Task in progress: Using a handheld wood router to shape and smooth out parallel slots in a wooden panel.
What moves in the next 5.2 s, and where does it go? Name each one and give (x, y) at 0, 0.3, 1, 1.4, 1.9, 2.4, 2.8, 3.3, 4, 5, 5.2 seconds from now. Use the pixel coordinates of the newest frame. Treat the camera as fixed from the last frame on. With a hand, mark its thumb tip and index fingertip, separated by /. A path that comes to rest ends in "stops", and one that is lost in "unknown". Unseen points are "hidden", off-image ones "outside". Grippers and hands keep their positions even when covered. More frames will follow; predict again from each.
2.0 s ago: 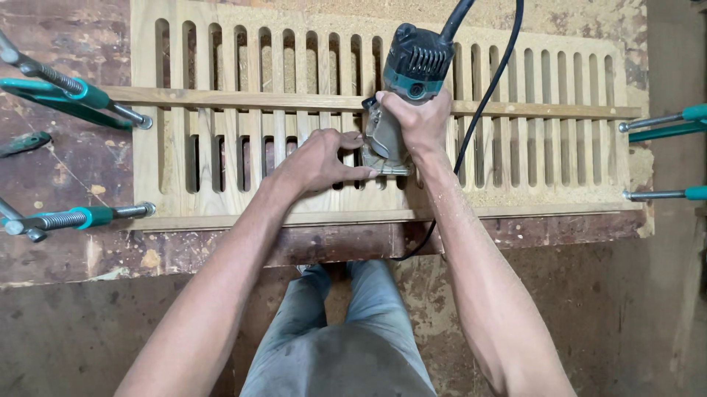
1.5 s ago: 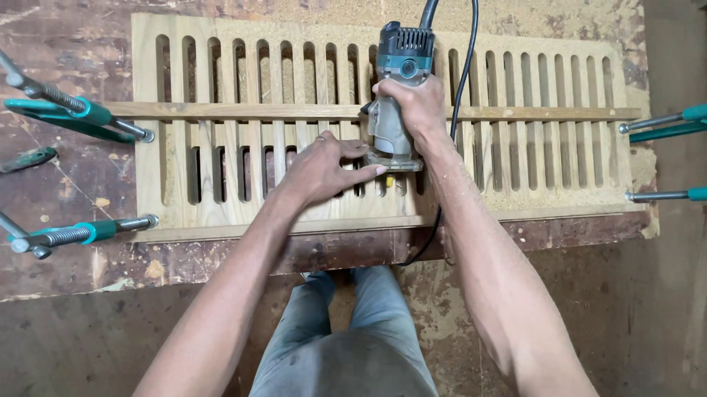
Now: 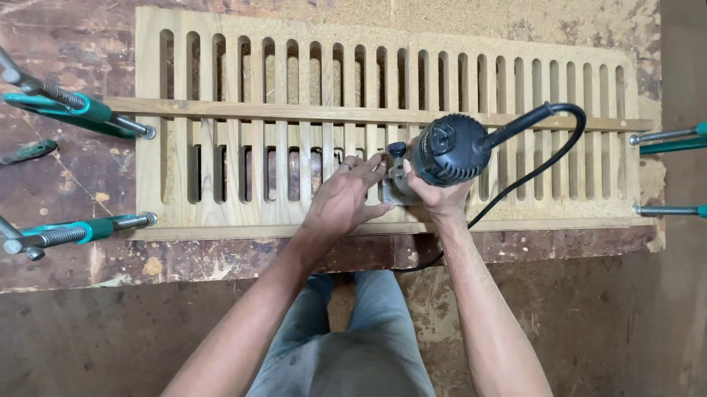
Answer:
teal and black corded trim router: (440, 159) (440, 165) (439, 164) (438, 156) (437, 156) (439, 152) (436, 144) (436, 139) (432, 171) (435, 166) (437, 147)
left hand: (390, 207)/(385, 167) (387, 208)/(383, 170) (386, 202)/(383, 164) (386, 195)/(382, 157) (389, 195)/(382, 156) (389, 183)/(383, 152) (387, 178)/(381, 149) (387, 177)/(381, 146) (372, 133)/(368, 111) (362, 142)/(368, 120) (384, 181)/(382, 143)
right hand: (399, 158)/(413, 149) (399, 170)/(413, 155) (397, 166)/(418, 143) (399, 160)/(413, 140) (397, 159)/(414, 138) (395, 147)/(418, 128) (394, 146)/(412, 127) (394, 142)/(412, 122) (397, 171)/(420, 144) (395, 159)/(415, 136) (399, 144)/(412, 128)

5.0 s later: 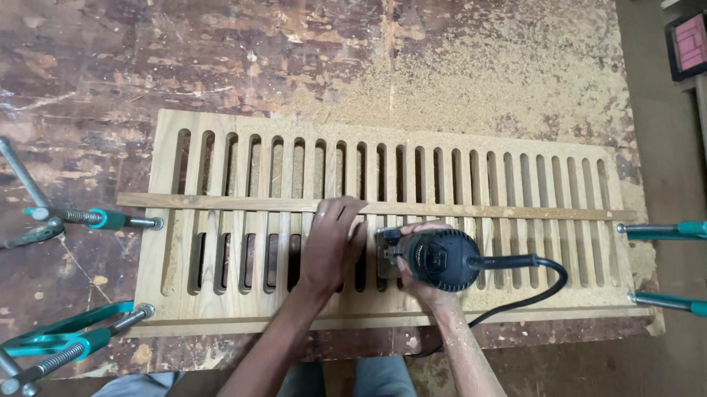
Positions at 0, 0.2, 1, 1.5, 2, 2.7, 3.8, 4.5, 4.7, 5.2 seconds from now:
teal and black corded trim router: (433, 258) (435, 237) (436, 226) (435, 225) (434, 242) (435, 265) (437, 251) (438, 264) (432, 240) (430, 247)
left hand: (362, 229)/(369, 209) (383, 267)/(382, 231) (391, 260)/(389, 228) (390, 263)/(388, 231) (392, 278)/(389, 249) (399, 298)/(386, 263) (438, 357)/(433, 327) (392, 329)/(383, 255) (415, 344)/(413, 294) (364, 327)/(357, 291)
right hand: (394, 248)/(413, 228) (398, 231)/(410, 218) (396, 238)/(427, 208) (389, 239)/(428, 208) (400, 272)/(420, 238) (398, 280)/(423, 253) (396, 267)/(413, 238) (397, 285)/(415, 251) (409, 269)/(429, 240) (397, 269)/(423, 236)

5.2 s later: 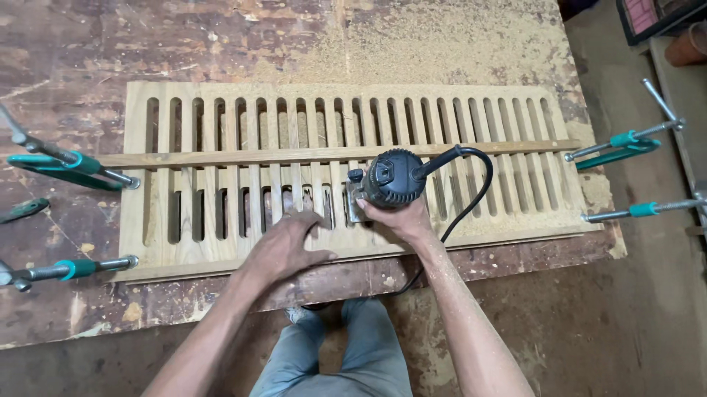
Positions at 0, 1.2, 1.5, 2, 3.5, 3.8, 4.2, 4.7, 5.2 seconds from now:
teal and black corded trim router: (388, 183) (396, 211) (396, 213) (393, 214) (387, 179) (385, 167) (388, 167) (396, 200) (388, 156)
left hand: (333, 258)/(325, 230) (362, 261)/(351, 199) (366, 262)/(352, 199) (368, 263)/(350, 199) (353, 216)/(349, 183) (354, 202)/(345, 175) (357, 198)/(348, 179) (358, 238)/(353, 206) (359, 224)/(343, 195)
right hand: (359, 205)/(382, 177) (360, 230)/(372, 199) (360, 229)/(374, 202) (356, 226)/(367, 204) (352, 196)/(364, 174) (350, 183)/(361, 157) (354, 180)/(371, 151) (358, 213)/(376, 190) (356, 164)/(384, 141)

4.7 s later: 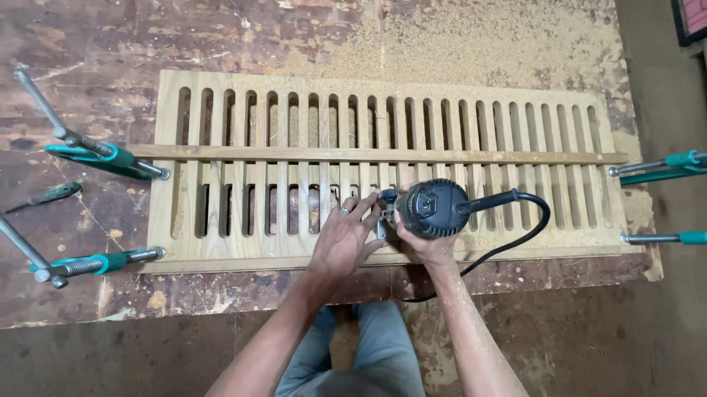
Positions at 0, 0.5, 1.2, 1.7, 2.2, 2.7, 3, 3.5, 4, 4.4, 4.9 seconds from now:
teal and black corded trim router: (425, 210) (421, 163) (416, 150) (421, 144) (432, 153) (445, 195) (446, 199) (445, 196) (442, 185) (442, 203) (444, 202)
left hand: (383, 245)/(379, 211) (384, 231)/(369, 199) (390, 226)/(374, 197) (414, 215)/(391, 199) (416, 224)/(397, 201) (408, 242)/(395, 209) (402, 235)/(394, 201) (402, 232)/(394, 198) (401, 219)/(393, 193) (412, 168)/(409, 151) (392, 165)/(396, 138)
right hand: (385, 220)/(406, 198) (386, 168)/(418, 146) (388, 149)/(410, 145) (399, 134)/(411, 134) (408, 148)/(428, 144) (414, 200)/(430, 184) (411, 203)/(425, 187) (411, 201)/(423, 183) (403, 179)/(428, 155) (411, 206)/(432, 182) (415, 202)/(432, 178)

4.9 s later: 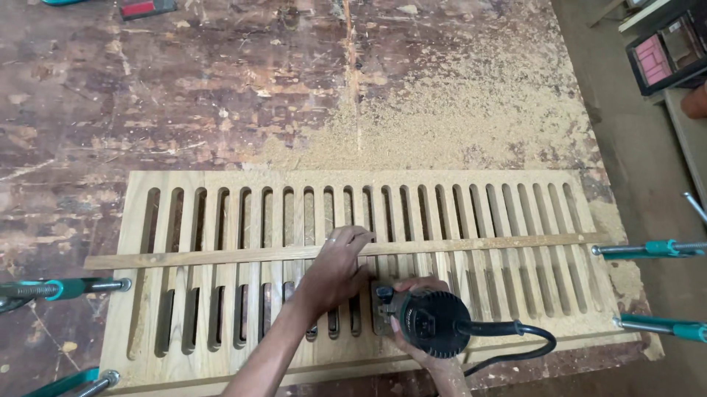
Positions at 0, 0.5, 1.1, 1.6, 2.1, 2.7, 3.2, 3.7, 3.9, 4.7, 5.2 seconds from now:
teal and black corded trim router: (424, 319) (421, 289) (427, 317) (422, 283) (428, 274) (426, 297) (410, 287) (420, 309) (421, 297) (420, 289) (420, 284)
left hand: (371, 265)/(374, 236) (376, 309)/(378, 274) (379, 327)/(383, 295) (347, 300)/(373, 272) (385, 310)/(377, 275) (392, 334)/(383, 298) (409, 394)/(378, 303) (409, 378)/(380, 323) (413, 382)/(436, 354) (376, 396)/(376, 362) (368, 391)/(365, 365)
right hand: (394, 318)/(410, 290) (389, 294)/(407, 267) (392, 315)/(411, 289) (387, 280)/(401, 262) (388, 290)/(401, 268) (380, 313)/(395, 283) (387, 326)/(405, 282) (422, 312)/(401, 287) (395, 336)/(406, 283) (391, 330)/(414, 278) (389, 320)/(406, 274)

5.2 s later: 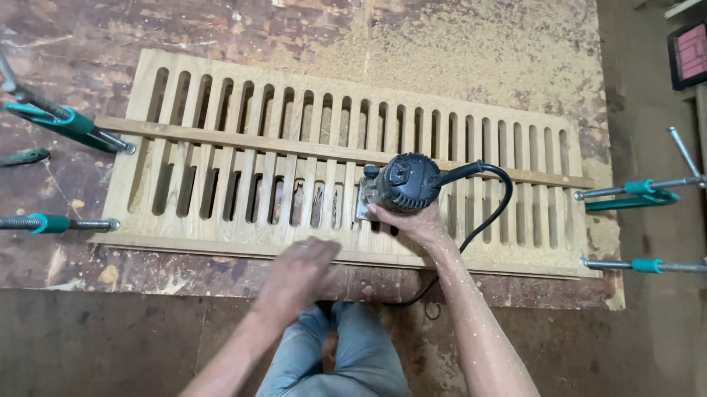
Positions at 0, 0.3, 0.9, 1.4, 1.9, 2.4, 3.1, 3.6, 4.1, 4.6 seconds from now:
teal and black corded trim router: (402, 186) (405, 185) (401, 207) (402, 218) (404, 222) (404, 208) (404, 215) (405, 233) stops
left hand: (340, 272)/(340, 249) (392, 294)/(396, 253) (368, 278)/(353, 201) (376, 264)/(371, 201) (370, 272)/(364, 203) (371, 268)/(350, 228) (318, 248)/(350, 205) (314, 249)/(357, 205) (362, 271)/(358, 206) (348, 261)/(355, 210)
right hand: (368, 213)/(391, 179) (369, 214)/(394, 181) (371, 234)/(384, 199) (430, 207)/(390, 201) (407, 221)/(388, 207) (385, 220)/(387, 197) (368, 238)/(383, 208) (367, 246)/(383, 211) (369, 245)/(383, 211) (363, 243)/(380, 211)

